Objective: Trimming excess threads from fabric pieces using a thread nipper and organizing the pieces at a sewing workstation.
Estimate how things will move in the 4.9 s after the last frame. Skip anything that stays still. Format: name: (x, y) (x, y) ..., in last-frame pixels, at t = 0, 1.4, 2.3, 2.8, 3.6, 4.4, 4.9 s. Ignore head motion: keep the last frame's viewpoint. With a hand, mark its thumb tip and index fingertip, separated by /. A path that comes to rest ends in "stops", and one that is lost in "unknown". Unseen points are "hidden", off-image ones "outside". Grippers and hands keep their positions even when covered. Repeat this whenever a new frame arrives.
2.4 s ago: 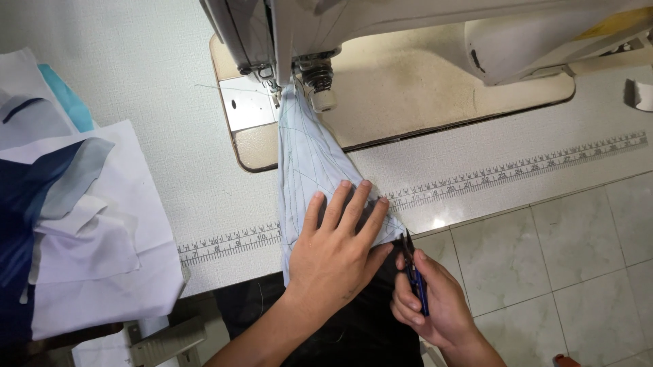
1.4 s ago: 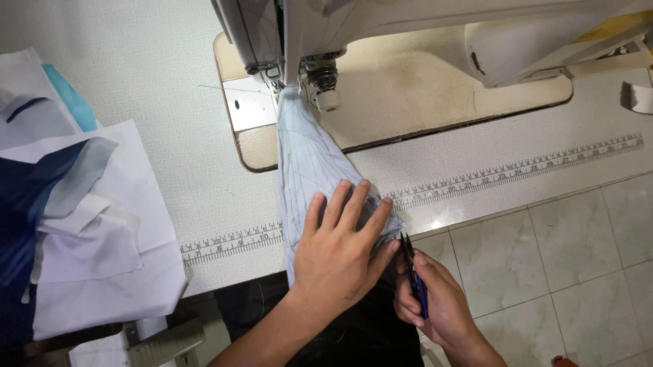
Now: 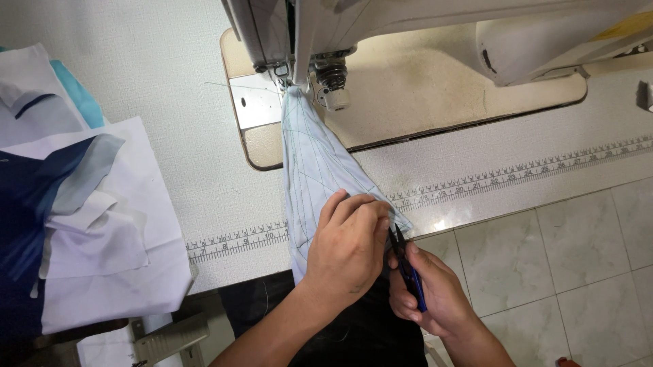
light blue triangular fabric piece: (324, 183) (315, 171) (317, 166) (318, 167) (340, 205) (333, 215) (338, 215)
dark blue thread nipper: (408, 267) (396, 243) (396, 249) (388, 221) (388, 211) (352, 196) (371, 185)
left hand: (382, 219)/(385, 215) (349, 201)/(354, 201) (358, 195)/(356, 201) (358, 196)/(356, 201) (351, 244)/(348, 222) (346, 246)/(334, 225) (346, 247)/(332, 228)
right hand: (412, 243)/(391, 269) (390, 257)/(389, 228) (391, 261)/(387, 229) (386, 227)/(388, 207) (384, 223)/(385, 195) (349, 202)/(354, 193) (359, 194)/(370, 172)

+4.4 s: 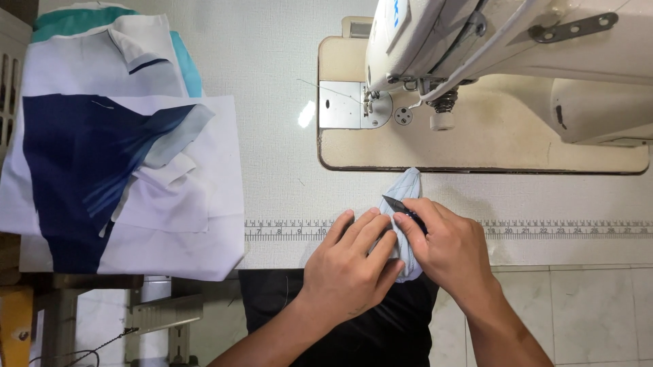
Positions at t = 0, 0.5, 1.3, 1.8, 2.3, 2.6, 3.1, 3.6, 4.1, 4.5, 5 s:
light blue triangular fabric piece: (394, 224) (399, 225) (400, 224) (400, 225) (401, 226) (400, 226) (281, 283) (342, 191) (349, 203) (350, 204) (351, 213)
dark blue thread nipper: (405, 212) (426, 206) (427, 188) (428, 189) (429, 189) (455, 182) (493, 192) (488, 196) (481, 199) stops
left hand: (402, 257)/(391, 234) (401, 257)/(390, 237) (401, 256)/(389, 239) (401, 257)/(389, 238) (401, 257)/(389, 238) (401, 258)/(389, 234) (316, 262)/(300, 274) (377, 259)/(366, 225) (353, 228)/(336, 186) (352, 225)/(342, 172) (336, 180)/(337, 181)
right hand: (401, 216)/(407, 209) (415, 211)/(426, 194) (419, 193)/(424, 186) (420, 191)/(425, 187) (422, 191)/(425, 188) (446, 180)/(455, 178) (481, 193)/(492, 182) (475, 198)/(488, 184) (466, 204)/(483, 188) stops

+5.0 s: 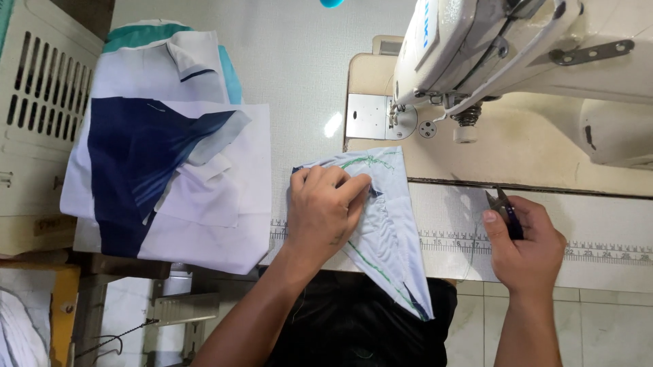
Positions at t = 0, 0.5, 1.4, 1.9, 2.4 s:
light blue triangular fabric piece: (375, 219) (374, 217) (382, 168) (376, 216) (379, 233)
left hand: (363, 187)/(364, 188) (363, 173)/(362, 161) (338, 170)/(333, 167) (382, 266)/(379, 252) (395, 244)/(396, 190)

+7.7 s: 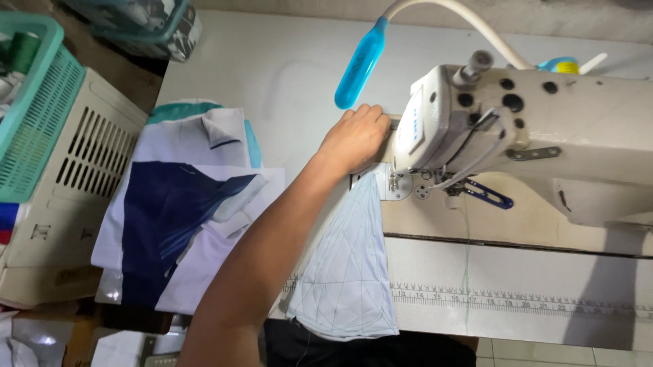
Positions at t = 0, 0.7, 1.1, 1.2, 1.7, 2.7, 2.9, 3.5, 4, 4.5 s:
light blue triangular fabric piece: (345, 265) (343, 259) (345, 274) (346, 278) (352, 276) (352, 260) (352, 262) (350, 263) (365, 274) (366, 262)
left hand: (377, 134)/(379, 129) (371, 133)/(377, 124) (365, 191)/(369, 179) (367, 217)/(370, 195) (382, 216)/(382, 188) (382, 203)/(384, 175) (382, 204)/(383, 175) (389, 219)/(385, 176) (385, 241)/(379, 195) (381, 292)/(372, 233)
right hand: (652, 305)/(630, 280) (646, 280)/(634, 252) (388, 266)/(387, 229) (383, 261)/(381, 225) (382, 248)/(387, 215) (381, 245)/(388, 212) (379, 252)/(384, 218) (364, 304)/(383, 257) (363, 311)/(382, 265) (365, 317)/(383, 269)

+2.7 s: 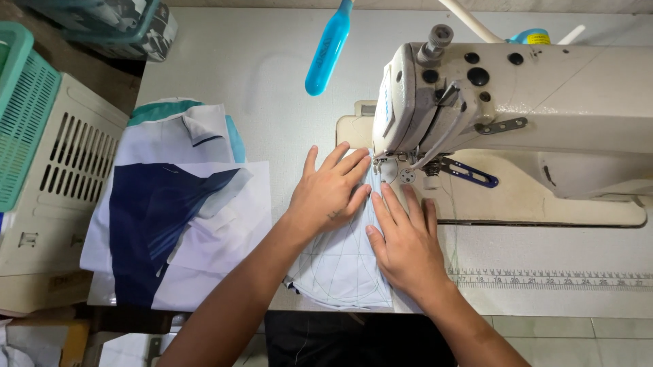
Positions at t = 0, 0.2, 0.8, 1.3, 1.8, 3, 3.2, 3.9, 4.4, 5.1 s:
light blue triangular fabric piece: (342, 245) (342, 246) (340, 247) (354, 257) (355, 245) (355, 232) (356, 226) (352, 193) (352, 165) (350, 134)
left hand: (368, 186)/(369, 158) (369, 186)/(368, 159) (375, 201)/(370, 159) (373, 223)/(364, 178) (371, 273)/(359, 216) (371, 267)/(360, 207) (371, 256)/(360, 197) (372, 216)/(359, 162) (370, 188)/(357, 137) (366, 151)/(353, 103)
right hand: (370, 227)/(375, 195) (368, 235)/(371, 200) (356, 287)/(372, 239) (355, 293)/(371, 247) (357, 299)/(373, 251) (360, 291)/(374, 246) (360, 284)/(375, 240) (358, 249)/(376, 211) (355, 243)/(377, 206) (358, 228)/(378, 193)

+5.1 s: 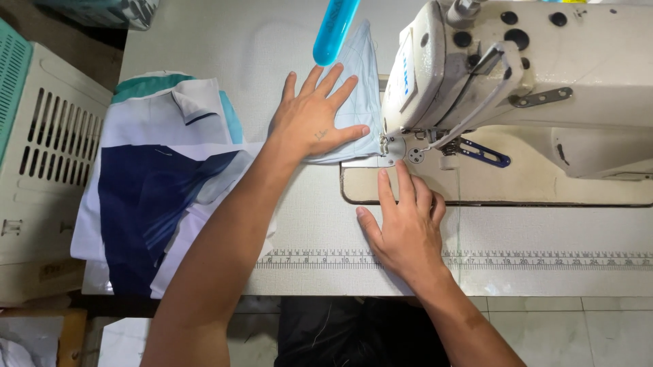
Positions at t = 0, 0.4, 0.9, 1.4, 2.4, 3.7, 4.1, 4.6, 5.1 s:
light blue triangular fabric piece: (352, 110) (354, 108) (349, 107) (345, 99) (346, 110) (322, 141) (318, 149) (316, 152) (315, 155)
left hand: (369, 129)/(355, 76) (368, 124)/(354, 76) (368, 125)/(354, 77) (367, 122)/(367, 91) (373, 146)/(375, 108) (376, 157)/(357, 121) (379, 170)/(369, 128) (380, 171)/(365, 129) (382, 171)/(363, 129)
right hand: (361, 211)/(382, 173) (460, 192)/(476, 167) (615, 210)/(638, 187) (605, 212)/(634, 186) (610, 210)/(641, 204) (593, 203)/(649, 186) (592, 203)/(645, 187) (589, 206)/(631, 189) (588, 205)/(625, 188)

